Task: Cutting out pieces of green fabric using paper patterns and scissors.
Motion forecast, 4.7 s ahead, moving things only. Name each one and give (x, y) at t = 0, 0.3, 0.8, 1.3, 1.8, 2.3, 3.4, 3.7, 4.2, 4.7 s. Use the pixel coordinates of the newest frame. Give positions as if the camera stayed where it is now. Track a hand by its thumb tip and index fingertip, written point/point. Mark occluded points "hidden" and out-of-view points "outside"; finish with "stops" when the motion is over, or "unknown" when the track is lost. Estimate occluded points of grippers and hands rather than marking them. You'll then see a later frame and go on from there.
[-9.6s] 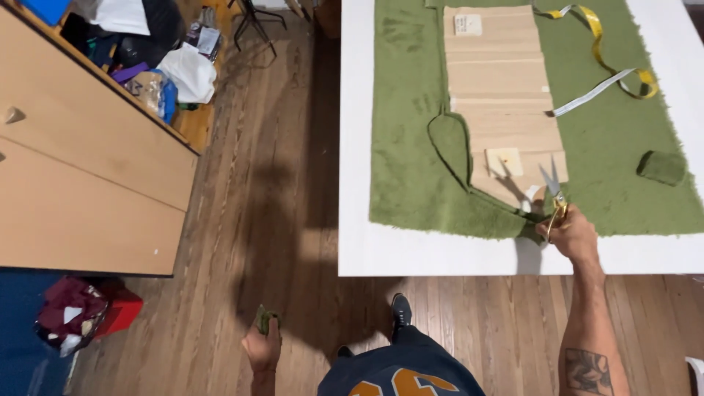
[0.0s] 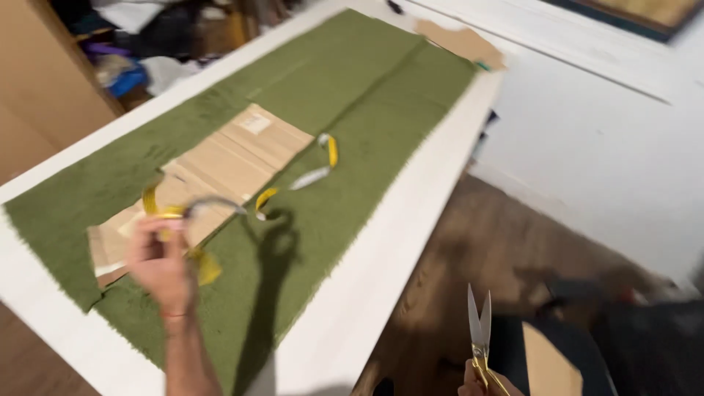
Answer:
gold-handled scissors: (480, 350) (454, 280) (402, 163) (365, 137) (352, 135) (344, 133) (339, 135) (336, 134) (333, 133) (331, 130)
yellow and white measuring tape: (236, 207) (276, 203) (265, 202) (276, 185) (274, 204) stops
left hand: (184, 219)/(179, 223) (291, 250)/(272, 228) (367, 176)/(359, 163) (319, 148)/(312, 148) (310, 138)/(292, 131) (323, 126)/(316, 119) stops
right hand: (480, 350)/(471, 354) (448, 311)/(449, 315) (427, 171)/(411, 192) (368, 132)/(374, 151) (357, 133)/(365, 148) (351, 129)/(358, 145) (344, 134)/(354, 150) (340, 133)/(348, 151) (339, 134)/(345, 150) (337, 131)/(343, 146)

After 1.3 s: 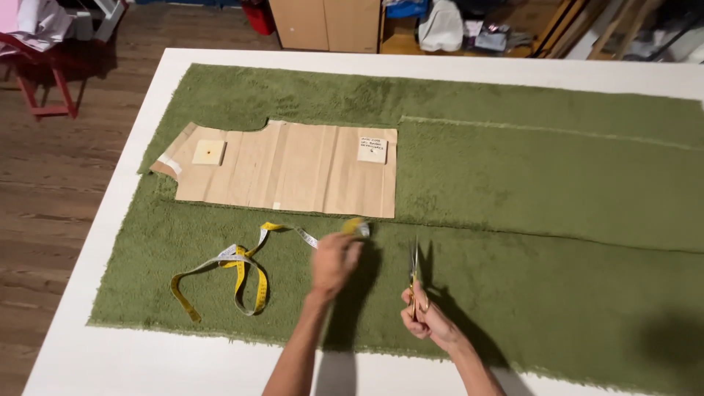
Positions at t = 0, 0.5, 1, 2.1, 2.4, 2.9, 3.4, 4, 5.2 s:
gold-handled scissors: (415, 282) (410, 261) (405, 250) (401, 244) (401, 239) (400, 236) (400, 231) (400, 229) (399, 209)
yellow and white measuring tape: (262, 253) (246, 264) stops
left hand: (353, 246)/(351, 238) (353, 229)/(341, 207) (391, 222)/(391, 209) (389, 219)/(390, 209) (388, 219)/(389, 209) (387, 220)/(388, 209) (389, 221)/(391, 210) (389, 222)/(390, 210) (390, 224)/(390, 217)
right hand: (420, 283)/(409, 305) (415, 265)/(410, 287) (412, 255)/(405, 277) (400, 253)/(399, 276) (399, 246)/(394, 270) (399, 245)/(392, 265) (399, 241)/(393, 260) (397, 236)/(394, 254) (394, 215)/(389, 226)

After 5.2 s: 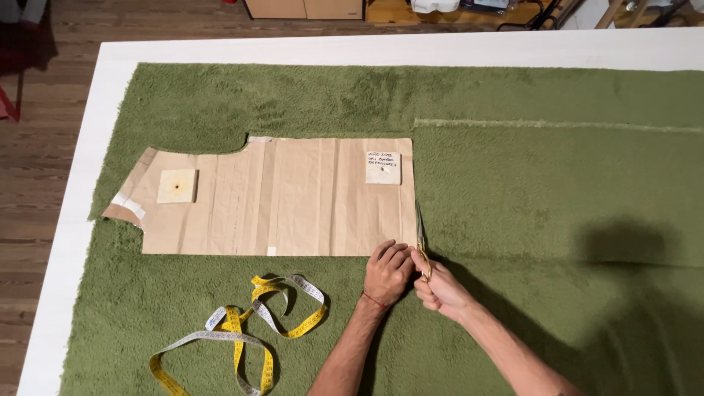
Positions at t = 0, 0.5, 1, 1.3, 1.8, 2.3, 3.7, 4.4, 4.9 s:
gold-handled scissors: (422, 244) (424, 242) (422, 240) (420, 236) (422, 232) (420, 226) (419, 212) (427, 220) (420, 218)
left hand: (413, 263)/(412, 254) (418, 283)/(413, 253) (428, 290)/(417, 253) (429, 285)/(414, 253) (438, 290)/(419, 256) (438, 286)/(417, 254) (439, 287)/(418, 253) (410, 254)/(409, 237) (380, 231)/(375, 222)
right hand: (417, 253)/(411, 264) (424, 245)/(422, 269) (424, 242)/(423, 267) (423, 239)/(422, 265) (418, 239)/(418, 261) (416, 237)/(414, 254) (414, 222)/(416, 242) (434, 222)/(430, 250) (425, 222)/(421, 251)

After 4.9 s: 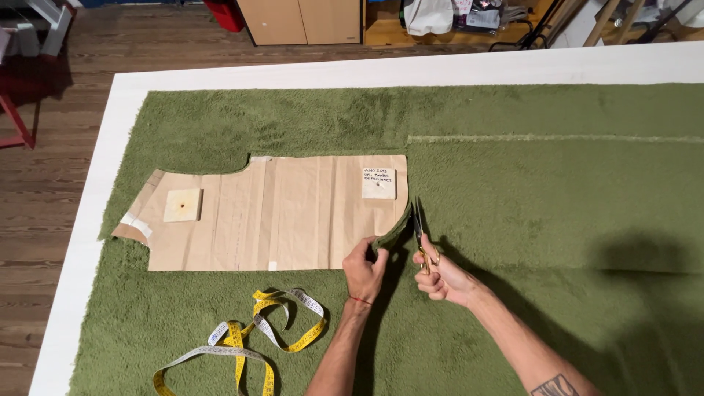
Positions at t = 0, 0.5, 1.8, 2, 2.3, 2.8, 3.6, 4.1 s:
gold-handled scissors: (420, 234) (418, 224) (414, 221) (414, 220) (413, 213) (414, 207) (414, 197) (411, 191)
left hand: (382, 247)/(376, 239) (400, 259)/(396, 251) (439, 307)/(424, 268) stops
right hand: (425, 238)/(422, 267) (418, 225)/(417, 252) (411, 228)/(408, 255) (411, 228)/(409, 254) (410, 220)/(415, 244) (409, 214)/(413, 236) (407, 202)/(412, 223) (406, 197)/(410, 217)

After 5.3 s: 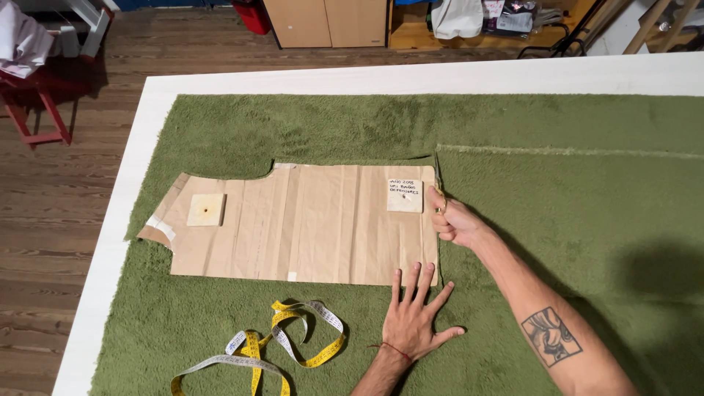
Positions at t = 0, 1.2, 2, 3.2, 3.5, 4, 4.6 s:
gold-handled scissors: (439, 185) (449, 184) (543, 256) (503, 234) stops
plain square pattern weight: (207, 210) (207, 210) (207, 210) (207, 210) (201, 183) (260, 262) (364, 384)
square pattern weight with handwriting: (405, 196) (405, 196) (405, 196) (405, 196) (395, 175) (390, 275) (406, 391)
left hand: (464, 331)/(450, 281) (466, 334)/(452, 282) (388, 287)/(378, 267) (228, 204)/(200, 194) (232, 196)/(202, 183) (284, 286)/(254, 253) (372, 392)/(351, 352)
right hand: (433, 187)/(436, 208) (455, 185)/(453, 211) (549, 285)/(562, 265) (401, 203)/(400, 164) (397, 200)/(393, 159) (391, 307)/(382, 250) outside/(463, 361)

